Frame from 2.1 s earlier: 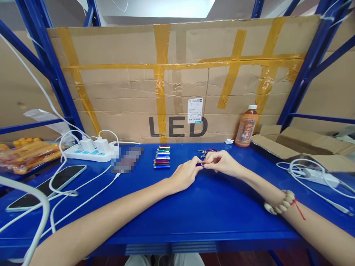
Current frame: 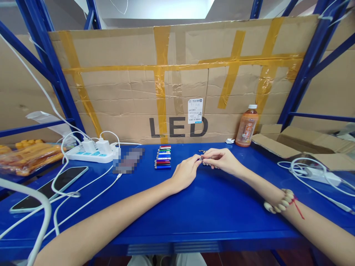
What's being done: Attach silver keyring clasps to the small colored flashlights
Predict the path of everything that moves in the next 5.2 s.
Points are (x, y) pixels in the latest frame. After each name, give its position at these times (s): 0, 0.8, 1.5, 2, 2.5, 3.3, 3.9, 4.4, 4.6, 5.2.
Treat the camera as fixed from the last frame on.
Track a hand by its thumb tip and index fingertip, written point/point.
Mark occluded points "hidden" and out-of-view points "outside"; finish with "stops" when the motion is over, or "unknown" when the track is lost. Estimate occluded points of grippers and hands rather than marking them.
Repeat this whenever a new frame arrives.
small blue flashlight: (199, 160) (200, 164) (199, 162) (200, 160) (200, 161) (199, 164) (199, 162) (197, 159) (198, 158) (201, 167)
left hand: (200, 161)/(203, 163) (201, 167)/(202, 167) (201, 166)/(205, 157) (200, 162)/(201, 167) (201, 163)/(203, 167) (201, 166)/(203, 166) (202, 165)/(202, 163) (199, 160)/(202, 159) (198, 160)/(201, 160) (203, 169)/(202, 169)
right hand: (203, 161)/(200, 159) (204, 167)/(209, 168) (199, 163)/(207, 166) (201, 159)/(205, 164) (205, 163)/(204, 161) (204, 167)/(208, 167) (200, 160)/(210, 166) (201, 159)/(202, 156) (203, 160)/(201, 158) (205, 170)/(210, 169)

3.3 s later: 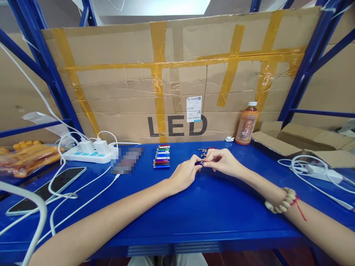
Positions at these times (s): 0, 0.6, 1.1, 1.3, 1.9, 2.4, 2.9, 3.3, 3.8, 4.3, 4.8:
left hand: (200, 165)/(202, 165) (200, 164)/(201, 163) (197, 159)/(201, 158) (197, 159)/(200, 159) (202, 169)/(201, 169) (201, 167)/(201, 167) (199, 163)/(198, 164) stops
right hand: (203, 166)/(207, 166) (199, 159)/(208, 165) (199, 159)/(200, 155) (202, 159)/(200, 157) (204, 170)/(209, 168) (201, 166)/(210, 167) (198, 159)/(207, 162) (207, 147)/(212, 150) (214, 154)/(212, 153) (202, 162)/(198, 160) (205, 160)/(201, 156)

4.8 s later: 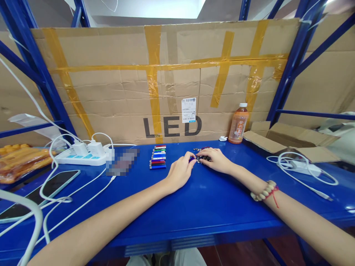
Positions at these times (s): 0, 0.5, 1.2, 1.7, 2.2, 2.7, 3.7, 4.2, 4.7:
left hand: (195, 159)/(195, 159) (196, 160)/(196, 160) (195, 159)/(196, 160) (195, 159)/(197, 160) (193, 157)/(195, 158) (189, 155)/(191, 154) (191, 156)/(192, 156) (192, 156)/(193, 156) (194, 159)/(195, 160)
right hand: (200, 159)/(196, 155) (200, 159)/(197, 159) (201, 154)/(199, 150) (200, 151)/(198, 148) (196, 152)/(195, 150) (193, 165)/(188, 159) (195, 153)/(194, 153) (194, 155)/(193, 153) (197, 156)/(195, 156)

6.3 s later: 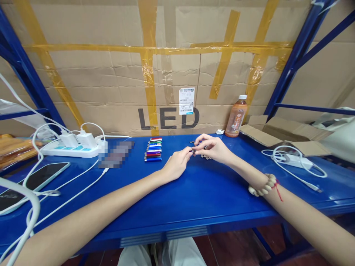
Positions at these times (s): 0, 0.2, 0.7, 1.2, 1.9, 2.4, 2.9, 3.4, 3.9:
left hand: (191, 153)/(193, 157) (193, 156)/(194, 161) (193, 157)/(194, 159) (192, 155)/(192, 156) (191, 153)/(192, 152) (190, 151)/(191, 151) (191, 151)/(192, 148) (189, 150)/(191, 144) (190, 151)/(193, 151)
right hand: (195, 154)/(194, 151) (196, 157)/(197, 156) (195, 159)/(199, 158) (193, 154)/(198, 156) (195, 149)/(191, 149) (193, 149)/(189, 147) (194, 151)/(188, 146) (195, 149)/(190, 145) (195, 150)/(192, 148)

